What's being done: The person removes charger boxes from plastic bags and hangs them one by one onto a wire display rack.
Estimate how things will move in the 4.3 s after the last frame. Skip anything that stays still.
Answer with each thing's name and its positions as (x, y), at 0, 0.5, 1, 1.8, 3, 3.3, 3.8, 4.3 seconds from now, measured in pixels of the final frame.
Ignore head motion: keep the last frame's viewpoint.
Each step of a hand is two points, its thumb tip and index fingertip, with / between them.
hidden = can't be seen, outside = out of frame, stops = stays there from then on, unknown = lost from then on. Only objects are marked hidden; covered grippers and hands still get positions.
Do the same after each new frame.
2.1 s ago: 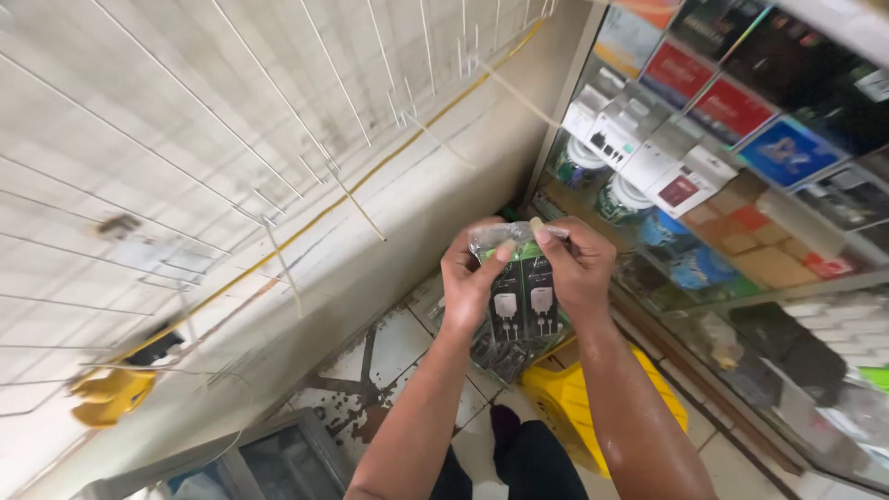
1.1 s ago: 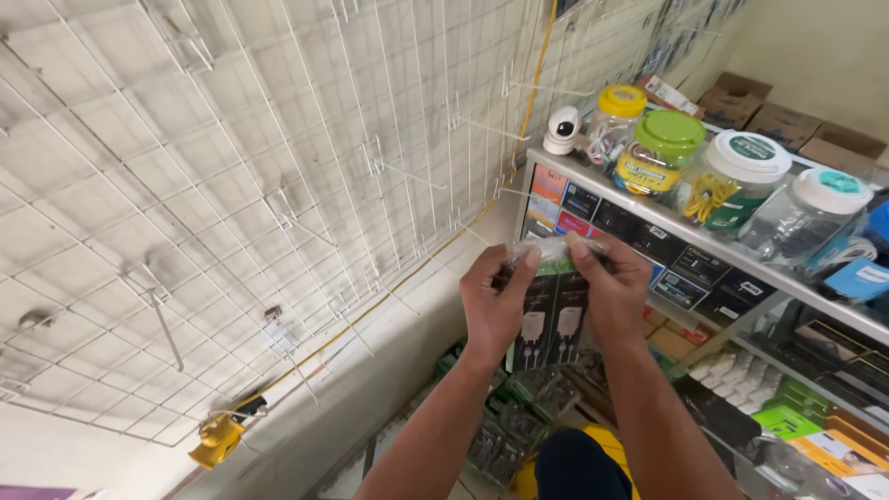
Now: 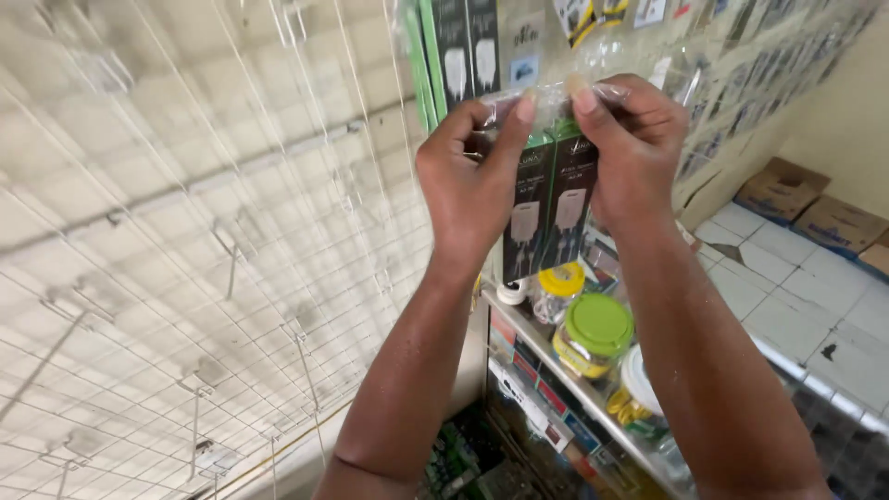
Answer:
bagged black and green charger boxes: (549, 194) outside outside outside outside outside outside hidden
left hand: (528, 103)/(521, 109) outside outside outside outside outside/(525, 1) (542, 98)/(536, 110) (515, 310)/(511, 298)
right hand: (584, 98)/(588, 102) outside outside outside outside outside (555, 93)/(557, 90) (521, 301)/(518, 296)

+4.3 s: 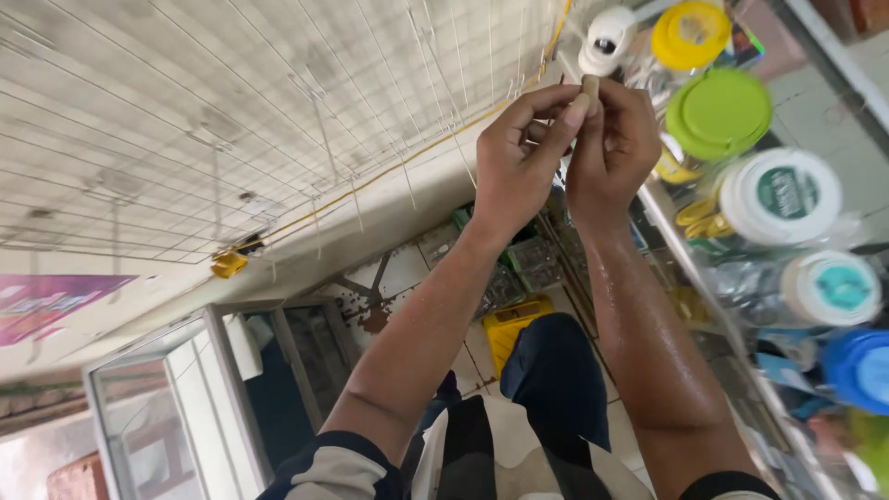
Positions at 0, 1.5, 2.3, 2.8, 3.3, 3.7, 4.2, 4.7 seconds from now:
left hand: (577, 113)/(576, 91) (402, 288)/(404, 278) (431, 263)/(434, 255) (448, 258)/(449, 254) (462, 273)/(453, 270) (454, 274)/(449, 284) (456, 274)/(444, 273) (467, 278)/(459, 272)
right hand: (589, 99)/(588, 89) (410, 286)/(413, 278) (435, 263)/(438, 258) (449, 244)/(454, 241) (473, 253)/(481, 248) (475, 268)/(495, 259) (475, 271)/(492, 258) (469, 272)/(479, 262)

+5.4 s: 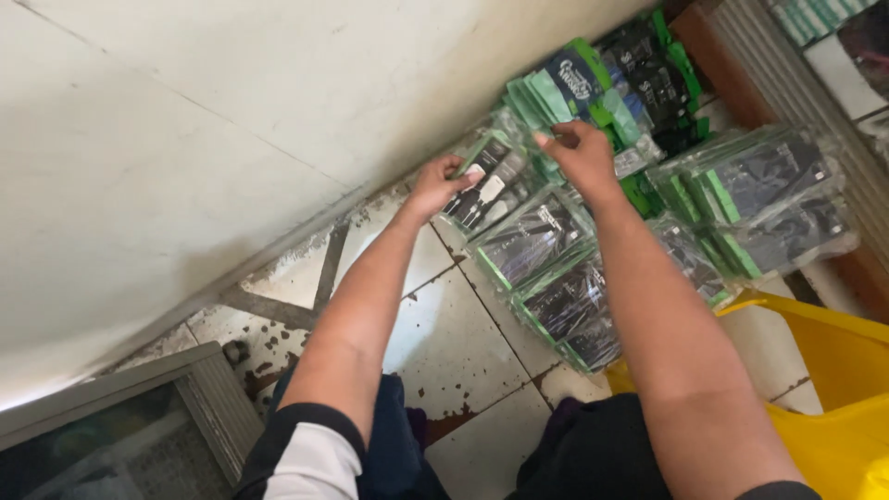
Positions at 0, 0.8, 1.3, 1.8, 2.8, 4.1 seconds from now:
bagged black and green charger boxes: (488, 183) (559, 75) hidden hidden hidden hidden
left hand: (478, 177)/(471, 168) outside unknown
right hand: (537, 144)/(554, 131) (649, 1)/outside unknown

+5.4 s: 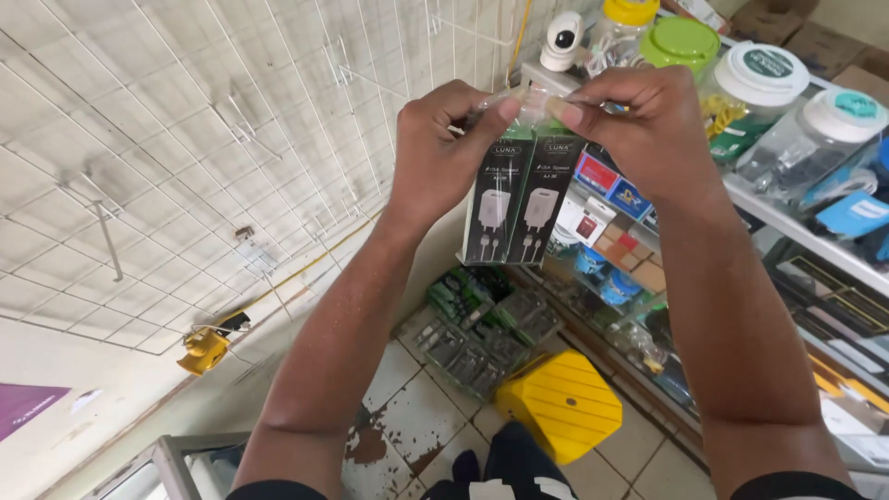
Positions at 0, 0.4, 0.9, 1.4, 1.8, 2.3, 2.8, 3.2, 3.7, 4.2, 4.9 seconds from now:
bagged black and green charger boxes: (517, 194) (541, 188) (558, 109) outside outside outside outside outside outside outside outside
left hand: (511, 106)/(506, 114) (517, 122)/(508, 99) (544, 4)/(540, 4) outside unknown
right hand: (563, 110)/(570, 107) (570, 104)/(573, 100) (606, 5)/(608, 3) outside outside unknown

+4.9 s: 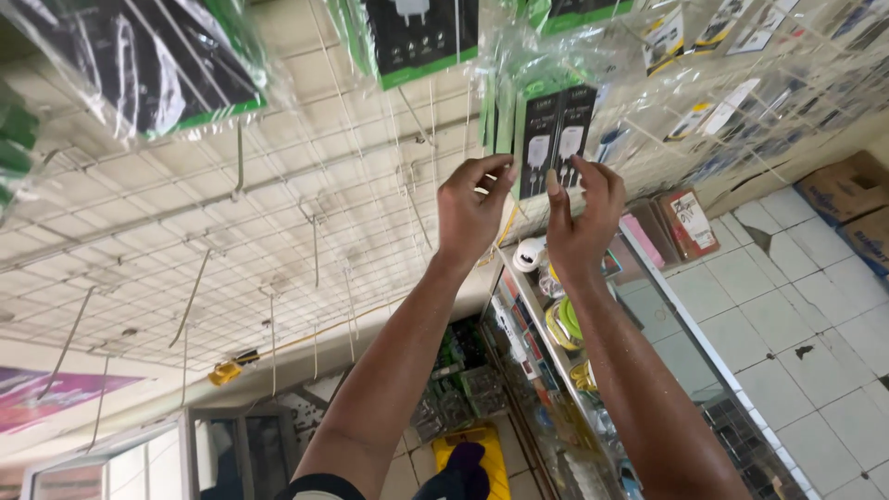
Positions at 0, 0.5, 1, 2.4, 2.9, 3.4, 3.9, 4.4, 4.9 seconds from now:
left hand: (514, 171)/(509, 157) (521, 240)/(521, 233) (481, 342)/(483, 326) (359, 450)/(363, 442) (377, 430)/(379, 423) (392, 411)/(394, 404) (396, 408)/(397, 402) (395, 424)/(390, 412) (394, 418)/(392, 414)
right hand: (554, 181)/(583, 155) (530, 244)/(533, 241) (487, 339)/(485, 334) (362, 450)/(363, 444) (380, 433)/(382, 427) (393, 412)/(395, 406) (399, 410)/(402, 403) (400, 410)/(404, 405) (405, 409)/(410, 404)

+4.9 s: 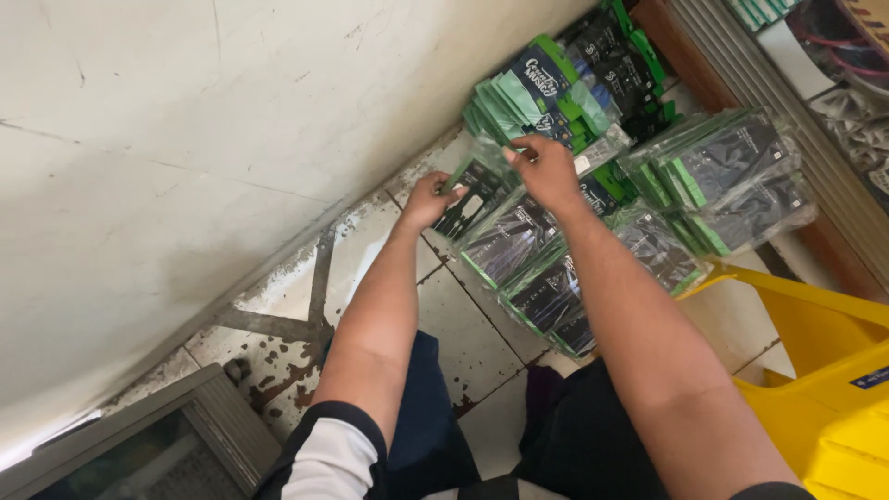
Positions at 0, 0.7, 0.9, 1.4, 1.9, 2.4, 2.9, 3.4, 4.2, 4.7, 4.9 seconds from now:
bagged black and green charger boxes: (471, 199) (478, 184) (475, 185) (482, 221) (484, 202) (493, 179) (489, 183) (493, 171) (480, 182) (481, 170) (466, 177)
left hand: (465, 192)/(455, 185) (473, 153)/(471, 138) (471, 156)/(470, 138) (491, 185)/(493, 168) (474, 150)/(475, 143) (467, 150)/(469, 150) (457, 133)/(463, 151) (464, 142)/(464, 156) (457, 138)/(455, 154) (437, 100)/(444, 111) (407, 33)/(429, 51)
right hand: (507, 155)/(513, 143) (493, 173)/(493, 146) (512, 156)/(498, 146) (599, 83)/(591, 96) (519, 144)/(520, 143) (523, 149)/(523, 146) (516, 147)/(545, 105) (525, 156)/(525, 135) (509, 189)/(514, 151) (530, 150)/(544, 140) (566, 108)/(577, 95)

